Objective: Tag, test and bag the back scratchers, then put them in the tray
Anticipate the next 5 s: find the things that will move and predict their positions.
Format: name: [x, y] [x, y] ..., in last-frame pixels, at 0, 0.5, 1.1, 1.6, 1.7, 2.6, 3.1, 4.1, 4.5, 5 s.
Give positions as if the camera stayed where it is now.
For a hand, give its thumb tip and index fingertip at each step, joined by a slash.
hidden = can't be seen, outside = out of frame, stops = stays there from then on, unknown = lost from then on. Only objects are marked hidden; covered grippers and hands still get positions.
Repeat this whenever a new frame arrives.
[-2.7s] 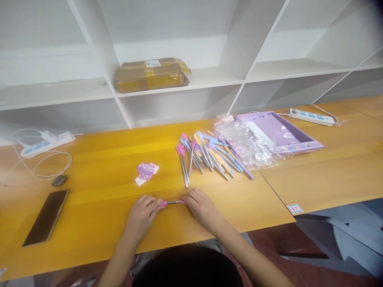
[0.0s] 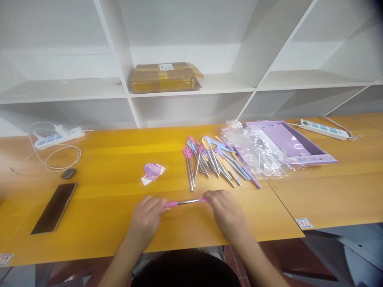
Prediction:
pink telescopic back scratcher: [186, 203] [182, 204] [182, 207] [194, 198] [195, 197] [198, 194] [196, 187] [175, 201] [176, 200] [183, 196]
left hand: [159, 206]/[164, 204] [166, 208]/[170, 204] [173, 208]/[171, 211] [107, 197]/[113, 196] [106, 200]/[111, 200] [120, 200]/[123, 197] [118, 198]/[125, 195] [169, 203]/[170, 201] stops
right hand: [218, 199]/[208, 196] [198, 205]/[192, 203] [197, 207]/[194, 208] [276, 195]/[270, 196] [283, 196]/[279, 197] [290, 194]/[279, 188] [282, 189]/[274, 188] [188, 202]/[185, 203] [189, 201]/[186, 202] [204, 191]/[199, 186]

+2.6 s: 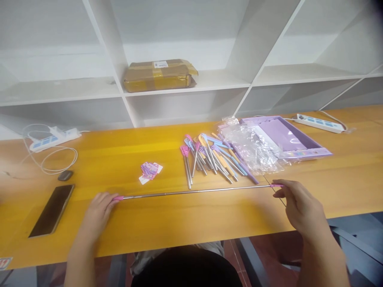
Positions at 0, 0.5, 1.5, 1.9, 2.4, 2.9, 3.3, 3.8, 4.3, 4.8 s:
pink telescopic back scratcher: [195, 191] [193, 185] [172, 199] [174, 198] [180, 194] stops
left hand: [118, 201]/[121, 198] [115, 198]/[122, 196] [166, 202]/[168, 200] [166, 202]/[169, 198] [166, 201]/[169, 197] [165, 200]/[168, 197] [165, 200]/[168, 198] [165, 200]/[168, 201] stops
right hand: [285, 188]/[274, 183] [277, 184]/[269, 183] [186, 200]/[182, 201] [187, 199]/[183, 200] [201, 188]/[196, 184] [248, 152]/[261, 146] [245, 152]/[256, 146] [230, 148]/[240, 145] [231, 148]/[240, 143] [235, 142]/[242, 140]

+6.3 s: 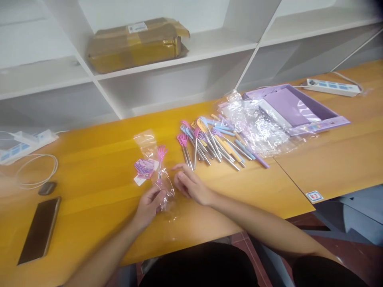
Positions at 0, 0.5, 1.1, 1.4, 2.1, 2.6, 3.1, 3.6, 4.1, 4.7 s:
pink telescopic back scratcher: [160, 175] [186, 170] [182, 185] [183, 182] [182, 181] [182, 182] [180, 186] [168, 179] [165, 180] [162, 182]
clear plastic sleeve bag: [157, 171] [147, 174] [116, 170] [118, 168] [140, 176] [144, 176] [145, 179] [137, 175] [140, 174] [141, 175]
left hand: [164, 190]/[166, 197] [163, 192]/[168, 196] [137, 177]/[136, 175] [142, 176]/[138, 172] [149, 179]/[148, 178] [156, 184]/[156, 183] [162, 186]/[164, 185] [141, 174]/[142, 169] [148, 177]/[154, 176] [156, 183]/[161, 179]
right hand: [178, 173]/[174, 174] [189, 164]/[187, 172] [176, 186]/[173, 184] [177, 183]/[175, 182] [178, 183]/[173, 180] [177, 184]/[173, 181] [175, 189]/[172, 187] [178, 182]/[179, 184] [176, 185]/[176, 186] [178, 190]/[177, 190]

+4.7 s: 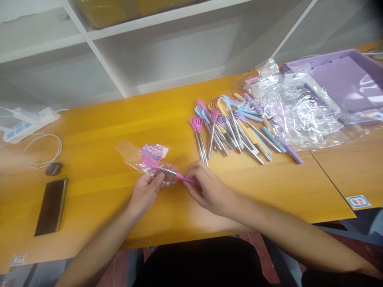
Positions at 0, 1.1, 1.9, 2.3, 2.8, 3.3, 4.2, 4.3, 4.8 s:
pink telescopic back scratcher: [170, 172] [161, 176] [175, 175] [177, 170] [172, 161] [175, 164] [171, 164] stops
clear plastic sleeve bag: [147, 163] [151, 167] [172, 172] [175, 173] [170, 166] [173, 164] [169, 163] stops
left hand: [164, 173]/[169, 168] [177, 189]/[179, 190] [193, 214]/[191, 214] [190, 213]/[189, 214] [173, 194]/[179, 204] [167, 173]/[181, 175] [182, 189]/[178, 189] [182, 191]/[178, 190] [185, 195]/[178, 185]
right hand: [189, 182]/[188, 182] [188, 204]/[181, 203] [183, 215]/[183, 209] [180, 204]/[181, 198] [193, 196]/[178, 192] [185, 204]/[181, 203] [185, 185]/[189, 188] [185, 185]/[189, 187] [184, 186]/[190, 191]

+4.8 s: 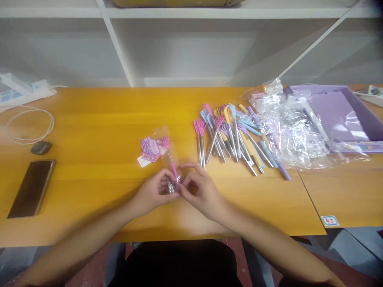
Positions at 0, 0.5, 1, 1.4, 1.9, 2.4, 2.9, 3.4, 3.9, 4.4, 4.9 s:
pink telescopic back scratcher: [171, 160] [171, 160] [171, 159] [169, 157] [169, 155] [174, 155] [175, 160] [174, 165] [171, 166] [166, 168] [172, 169]
clear plastic sleeve bag: [169, 158] [169, 158] [169, 155] [167, 151] [167, 146] [172, 149] [175, 155] [174, 160] [171, 162] [163, 159] [169, 161]
left hand: [181, 194]/[174, 183] [181, 193]/[175, 185] [180, 192]/[174, 184] [179, 189]/[173, 184] [176, 186]/[170, 185] [178, 189]/[170, 162] [181, 198]/[176, 200] [176, 194]/[178, 208] [179, 197]/[179, 192] [179, 194]/[177, 193] [178, 202]/[182, 210]
right hand: [181, 185]/[186, 191] [180, 186]/[186, 191] [179, 185]/[187, 190] [178, 185]/[186, 191] [176, 185]/[184, 180] [177, 182]/[185, 185] [177, 193]/[185, 195] [179, 195]/[185, 195] [178, 194]/[186, 193] [178, 192]/[183, 197] [180, 198]/[180, 209]

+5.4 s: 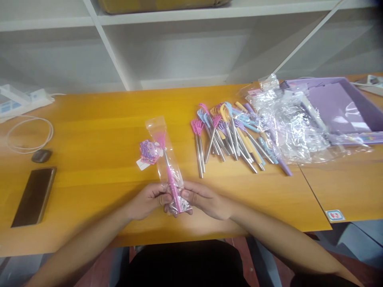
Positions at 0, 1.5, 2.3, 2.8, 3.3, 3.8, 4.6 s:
pink telescopic back scratcher: [169, 173] [175, 200] [157, 195] [161, 200] [163, 200] [165, 202] [185, 209]
clear plastic sleeve bag: [167, 166] [173, 197] [155, 192] [159, 197] [162, 197] [164, 199] [184, 204]
small purple and pink tag: hidden hidden hidden hidden hidden [160, 144] [187, 148]
left hand: [174, 197]/[179, 205] [150, 162]/[154, 158] [124, 148]/[124, 145] [133, 150]/[137, 151] [141, 153]/[141, 149] [144, 154]/[145, 151] [167, 153]/[174, 148]
right hand: [184, 194]/[174, 205] [171, 200]/[177, 198] [148, 154]/[148, 141] [152, 148]/[151, 139] [152, 139]/[158, 136] [156, 136]/[162, 137] [191, 147]/[191, 141]

